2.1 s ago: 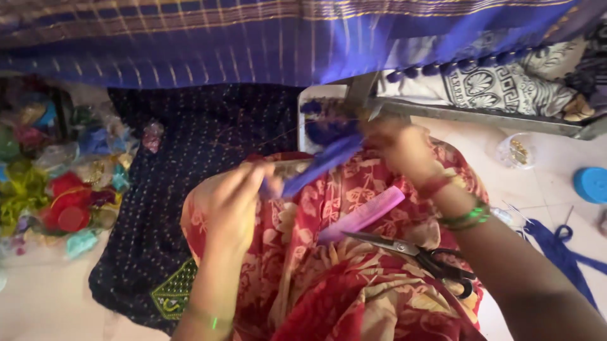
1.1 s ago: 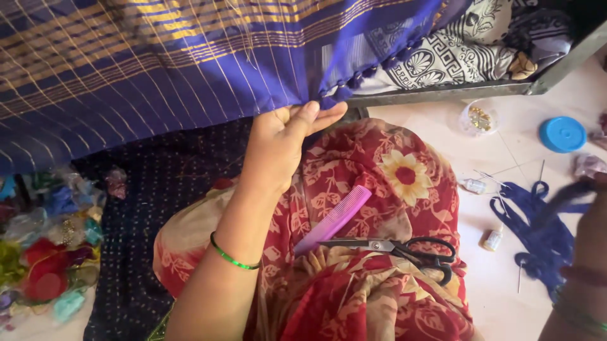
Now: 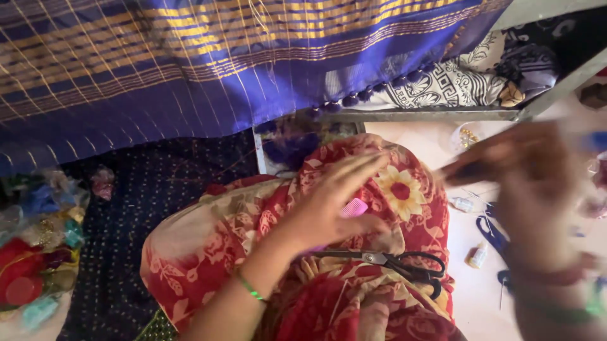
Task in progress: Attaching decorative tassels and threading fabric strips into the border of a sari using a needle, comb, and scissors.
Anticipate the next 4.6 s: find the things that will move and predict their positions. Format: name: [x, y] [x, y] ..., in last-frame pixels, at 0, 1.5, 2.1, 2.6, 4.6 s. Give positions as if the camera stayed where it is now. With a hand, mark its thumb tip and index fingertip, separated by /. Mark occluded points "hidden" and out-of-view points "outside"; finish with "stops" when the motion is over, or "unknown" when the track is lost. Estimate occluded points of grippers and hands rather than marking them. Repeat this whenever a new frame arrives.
blue sari with gold stripes: [247, 62] [248, 69] [240, 69] [245, 64] [233, 62]
bundle of blue tassel threads: hidden hidden hidden [341, 162] [443, 172]
steel needle: hidden hidden [344, 136] [367, 124] hidden
left hand: [392, 231]/[389, 156] [323, 149]/[330, 149] [338, 141]/[347, 145] [338, 132]/[358, 141] [320, 148]/[327, 134]
right hand: [477, 153]/[474, 144] [342, 154]/[339, 157] [363, 123]/[362, 112] [389, 103]/[400, 100] [562, 292]/[542, 277]

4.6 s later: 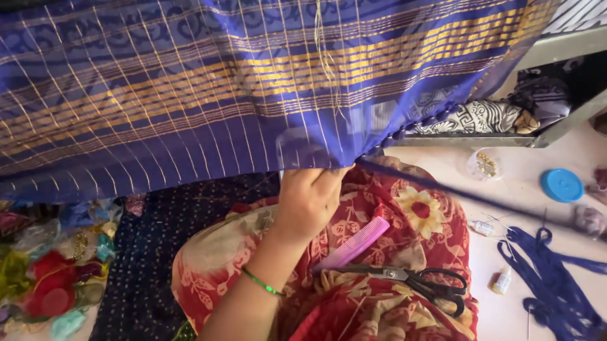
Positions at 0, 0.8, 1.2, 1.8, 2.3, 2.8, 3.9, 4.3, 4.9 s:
blue sari with gold stripes: [270, 95] [257, 83] [264, 83] [269, 74] [251, 76] [242, 83] [245, 79] [257, 79] [266, 83]
pink comb: [354, 244] [354, 244] [354, 244] [352, 253] [329, 224] [358, 186] [346, 262] stops
bundle of blue tassel threads: [455, 192] [339, 170] [347, 185] [335, 175] [325, 174] [324, 185] [324, 173] [366, 187] [348, 190]
left hand: [344, 170]/[351, 157] [330, 169]/[332, 160] [347, 154]/[351, 150] [341, 142]/[345, 142] [326, 139]/[336, 147] [327, 141]/[334, 149] [327, 136]/[328, 135] [335, 156]/[341, 159] [346, 159]/[359, 163]
right hand: [585, 315]/[562, 299] [345, 141]/[336, 142] [361, 167]/[358, 166] [349, 279]/[337, 255] [382, 218]/[363, 199] [401, 162]/[389, 152] [341, 180]/[330, 163] [376, 172]/[364, 191] [355, 201]/[356, 186]

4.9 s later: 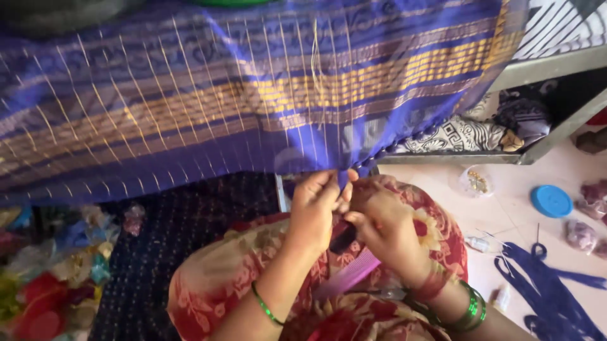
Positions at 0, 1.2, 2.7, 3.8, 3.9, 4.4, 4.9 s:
blue sari with gold stripes: [266, 104] [264, 111] [247, 108] [256, 107] stops
pink comb: [349, 276] [349, 276] [371, 189] [344, 273] stops
bundle of blue tassel threads: [343, 204] [343, 191] [330, 185] [331, 189] [333, 198] [342, 191] [342, 196]
thin gold thread: [317, 71] [317, 71] [317, 71] [317, 71] [317, 71] [317, 71] [317, 96]
left hand: [340, 175]/[353, 178] [337, 166]/[338, 180] [334, 159]/[340, 172] [330, 188]/[342, 191] [335, 197]/[344, 197] [341, 175]/[347, 174] [350, 174]/[346, 175]
right hand: [350, 214]/[350, 200] [342, 189]/[339, 186] [402, 179]/[382, 170] [353, 165]/[340, 176] [342, 159]/[331, 172] [352, 191]/[355, 184] [325, 91]/[323, 93]

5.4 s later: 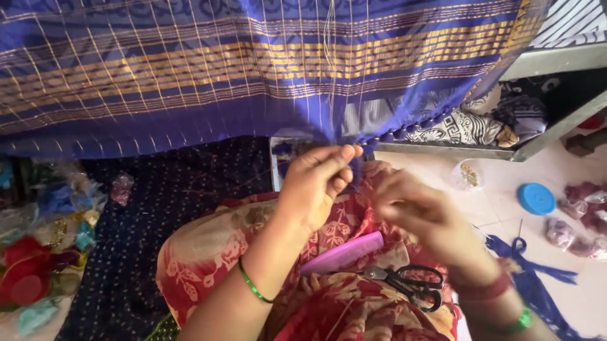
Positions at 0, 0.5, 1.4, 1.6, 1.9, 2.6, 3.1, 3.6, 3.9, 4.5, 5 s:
bundle of blue tassel threads: [355, 172] [355, 171] [349, 169] [350, 179] [339, 195] [324, 192] [314, 190] [304, 182] [296, 177] [313, 196] [329, 186]
thin gold thread: [330, 81] [330, 71] [333, 60] [329, 58] [331, 54] [339, 47] [332, 77] [338, 88] [346, 55] [343, 71] [347, 51]
left hand: [346, 150]/[354, 150] [350, 156]/[359, 156] [343, 158]/[351, 159] [343, 159]/[350, 164] [352, 165]/[352, 170] [325, 148]/[322, 136] [330, 159]/[331, 151] [327, 157]/[328, 153] [329, 156]/[326, 152] [330, 163]/[332, 153] [323, 159]/[323, 148]
right hand: [392, 209]/[386, 208] [397, 189]/[390, 176] [394, 204]/[391, 178] [396, 194]/[387, 177] [373, 154]/[366, 143] [331, 133]/[327, 130] [356, 159]/[348, 145] [374, 176]/[361, 170] [328, 138]/[315, 133] [369, 163]/[356, 153] [333, 139]/[327, 134]

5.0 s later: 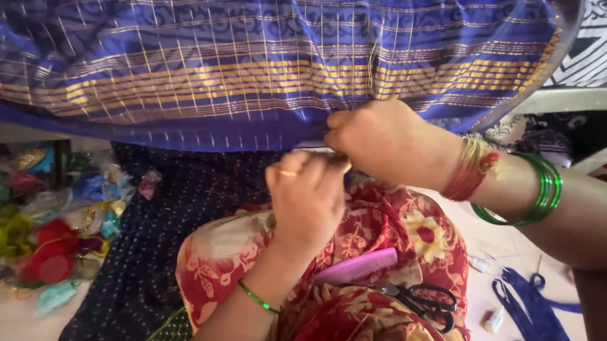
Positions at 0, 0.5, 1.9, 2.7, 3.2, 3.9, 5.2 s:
bundle of blue tassel threads: [351, 196] [367, 189] [376, 186] stops
thin gold thread: [374, 71] [352, 85] [357, 167] [378, 179] [360, 177] [378, 180] [371, 170]
left hand: [343, 171]/[345, 160] [356, 177]/[354, 167] [343, 169]/[339, 166] [380, 191]/[378, 183] [362, 180]/[357, 180] [367, 194]/[367, 190] [361, 162]/[355, 165]
right hand: [354, 153]/[349, 147] [391, 181]/[404, 168] [374, 171]/[374, 173] [406, 191]/[391, 182] [384, 180]/[371, 165] [390, 166]/[392, 159] [403, 180]/[383, 167]

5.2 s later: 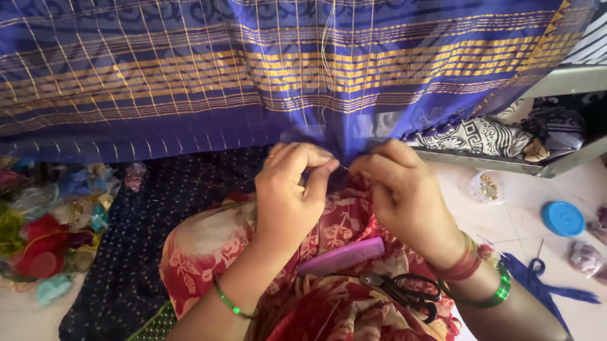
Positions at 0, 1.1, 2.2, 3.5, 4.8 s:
black-handled scissors: [382, 282] [382, 282] [382, 282] [382, 282] [401, 208]
bundle of blue tassel threads: [336, 177] [336, 177] [336, 177] [331, 166] [319, 142]
thin gold thread: [343, 167] [341, 168] [347, 166] [339, 161] [317, 146]
left hand: [331, 158]/[325, 162] [334, 169]/[336, 166] [344, 172]/[339, 170] [337, 176]/[335, 175] [310, 152]/[306, 158]
right hand: [379, 175]/[356, 162] [356, 162]/[360, 119] [368, 169]/[356, 158] [369, 238]/[362, 228] [436, 256]/[429, 247]

